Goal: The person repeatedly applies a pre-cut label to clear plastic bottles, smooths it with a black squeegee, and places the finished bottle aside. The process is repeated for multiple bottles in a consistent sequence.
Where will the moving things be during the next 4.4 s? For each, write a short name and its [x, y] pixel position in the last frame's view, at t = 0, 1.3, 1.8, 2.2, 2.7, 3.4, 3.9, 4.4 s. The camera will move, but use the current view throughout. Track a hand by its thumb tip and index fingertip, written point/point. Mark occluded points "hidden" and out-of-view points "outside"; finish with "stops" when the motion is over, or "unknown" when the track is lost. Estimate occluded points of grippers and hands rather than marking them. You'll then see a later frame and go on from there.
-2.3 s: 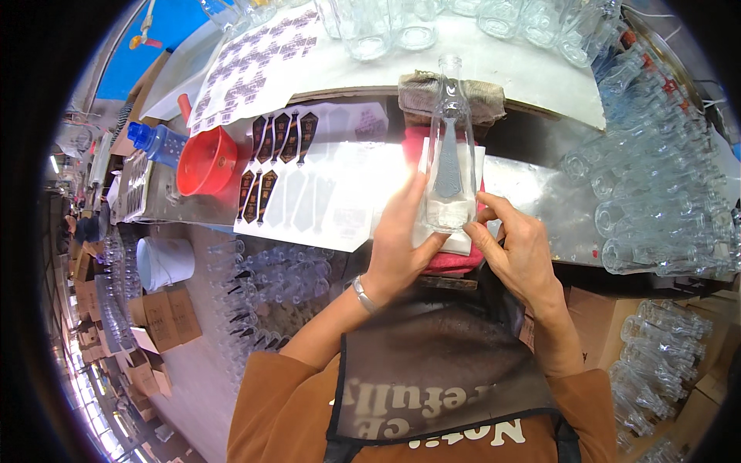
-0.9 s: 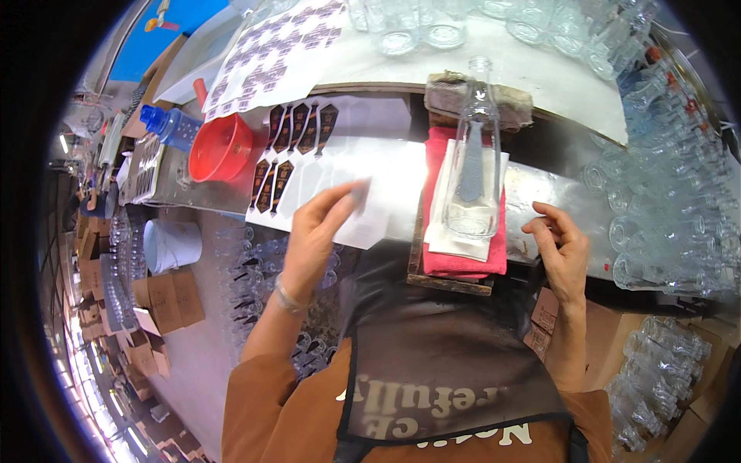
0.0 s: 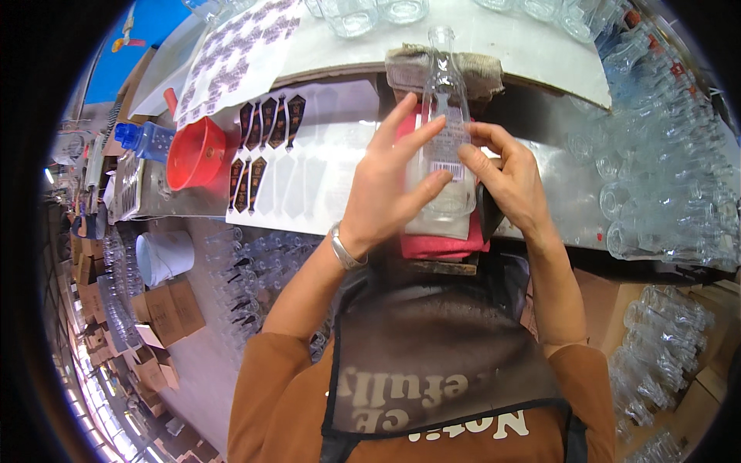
black squeegee: [491, 211] [491, 213] [501, 141] [472, 85] [408, 162] [469, 122] [470, 100] [494, 99]
right hand: [462, 151]/[465, 130] [460, 155]/[463, 131] [515, 126]/[503, 111] [482, 94]/[467, 66] [429, 122]/[423, 109] [484, 138]/[484, 121] [472, 120]/[466, 93] [459, 124]/[453, 108]

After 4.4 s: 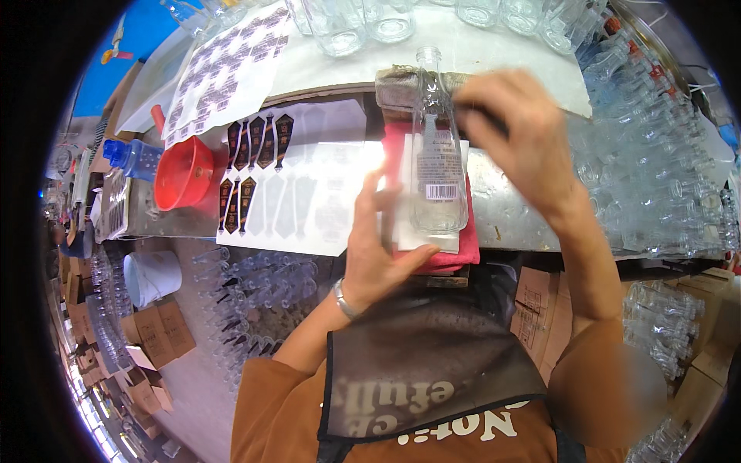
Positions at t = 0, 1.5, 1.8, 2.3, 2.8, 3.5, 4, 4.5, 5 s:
clear bottle: [438, 150] [272, 335] [269, 327] [266, 317] hidden hidden hidden hidden hidden
clear bottle: hidden hidden hidden hidden hidden outside [220, 59] [433, 155] [437, 163]
black squeegee: [480, 118] [490, 112] [515, 95] [488, 82] [480, 127] [494, 180] [513, 198] [517, 217] [520, 235]
left hand: [419, 239]/[357, 166] [258, 332]/[252, 335] [258, 327]/[253, 332] [259, 318]/[255, 324] [236, 327]/[237, 335] outside [232, 68]/[220, 49] [431, 175]/[417, 139] [329, 168]/[295, 141]
right hand: [447, 143]/[442, 129] [511, 101]/[502, 89] [528, 81]/[526, 73] [495, 62]/[496, 58] [480, 110]/[475, 97] [505, 169]/[504, 152] [529, 180]/[515, 166] [451, 215]/[462, 171] [490, 204]/[487, 175]

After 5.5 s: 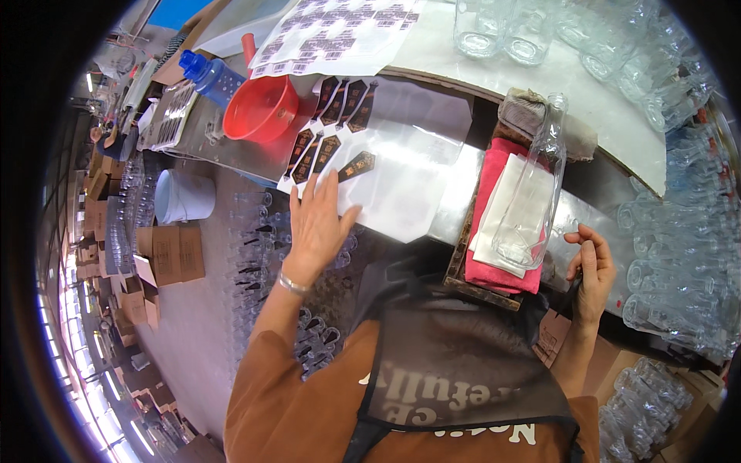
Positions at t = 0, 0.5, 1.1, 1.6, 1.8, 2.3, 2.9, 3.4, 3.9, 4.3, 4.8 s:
black squeegee: [571, 295] [565, 283] [565, 264] [565, 245] [556, 228] [557, 224] [543, 286] [537, 285] [545, 282] [574, 260] [572, 146]
black tie-shaped label: [355, 168] [365, 183] [555, 168] [537, 210] [534, 210] [533, 207] [534, 204] [534, 203] [534, 203] [536, 206] [538, 208]
left hand: [359, 206]/[338, 168] [366, 230]/[373, 207] [530, 204]/[540, 193] [530, 228]/[541, 192] [531, 209]/[542, 154] [526, 203]/[543, 151] [510, 223]/[505, 177] [512, 221]/[506, 177] [514, 220]/[506, 179] [513, 218]/[503, 171] [523, 229]/[506, 163]
right hand: [584, 241]/[579, 225] [576, 234]/[572, 220] [526, 254]/[545, 210] [564, 180]/[551, 168] [552, 152]/[542, 159] [551, 148]/[542, 157] [540, 235]/[542, 207] [533, 232]/[541, 206] [542, 231]/[537, 210] [596, 212]/[574, 206] [578, 140]/[571, 109]

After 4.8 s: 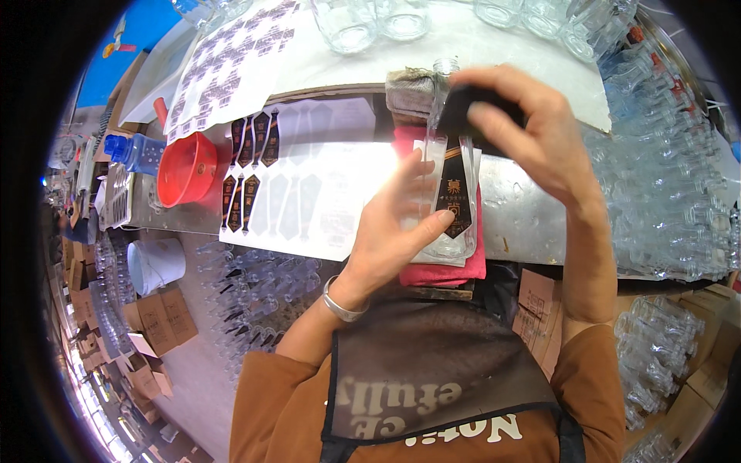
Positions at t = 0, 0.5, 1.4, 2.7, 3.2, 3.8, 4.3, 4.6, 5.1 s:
black squeegee: [475, 111] [460, 145] [491, 184] [496, 127] [437, 204] [469, 145] [465, 231] [461, 275] [494, 265]
left hand: [449, 216]/[416, 150] [371, 151]/[379, 130] [432, 115]/[447, 125] [414, 126]/[433, 129] [444, 253]/[407, 173] [450, 255]/[406, 170] [439, 253]/[409, 175] [439, 253]/[411, 176] [434, 214]/[411, 157]
right hand: [481, 101]/[462, 70] [478, 145]/[469, 120] [460, 120]/[454, 149] [500, 118]/[493, 89] [459, 213]/[439, 199] [482, 153]/[472, 134] [468, 280]/[453, 271] [486, 282]/[475, 270] [468, 211]/[467, 195]

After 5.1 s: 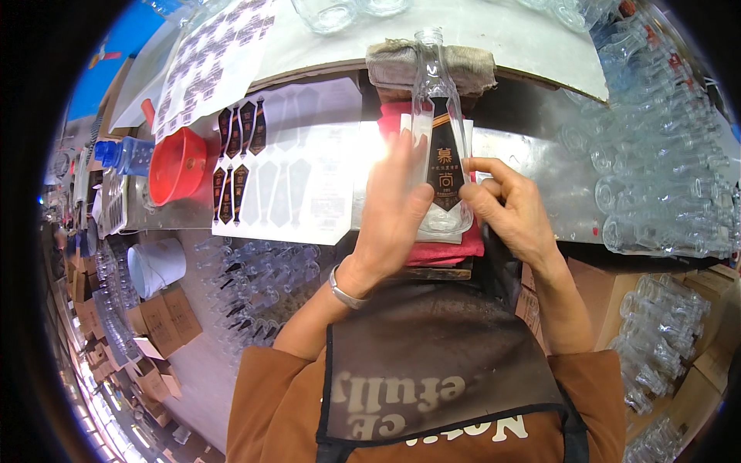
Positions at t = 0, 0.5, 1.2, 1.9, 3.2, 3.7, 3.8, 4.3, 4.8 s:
clear bottle: [439, 141] [440, 141] [436, 143] [439, 146] [425, 131] [435, 127] [434, 135] stops
black squeegee: [492, 243] [508, 171] [496, 83] [496, 183] hidden hidden hidden hidden hidden
black tie-shaped label: [443, 163] [446, 163] [441, 168] [442, 179] hidden hidden hidden hidden hidden
left hand: [426, 191]/[400, 133] [405, 174]/[400, 130] [432, 87]/[423, 109] [434, 79]/[448, 105] [437, 219]/[398, 147] [430, 219]/[404, 154] [437, 229]/[398, 155] [254, 107]/[227, 89] [259, 115]/[265, 101]
right hand: [462, 186]/[461, 171] [515, 145]/[504, 124] [517, 48]/[486, 44] [466, 89]/[458, 122] [458, 209]/[458, 189] [466, 203]/[466, 185] [473, 199]/[469, 182] [497, 183]/[497, 164] [483, 208]/[482, 166]

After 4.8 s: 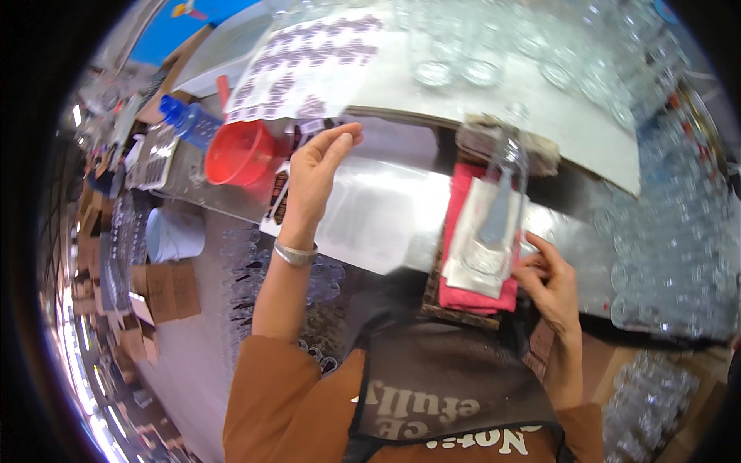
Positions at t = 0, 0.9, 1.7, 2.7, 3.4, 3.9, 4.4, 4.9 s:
black squeegee: hidden hidden [526, 282] [512, 290] [520, 279] [546, 187] [522, 251] [521, 249]
clear barcode label: [313, 106] [394, 146] [498, 220] stops
left hand: [348, 138]/[354, 126] [393, 148]/[401, 146] [489, 243]/[496, 192] [486, 231]/[501, 189] stops
right hand: [518, 271]/[524, 235] [493, 280]/[509, 239] [522, 223]/[517, 203] [504, 231]/[506, 207] [522, 219]/[513, 205] [553, 192]/[553, 166] [511, 192]/[506, 191] [513, 190]/[505, 192]

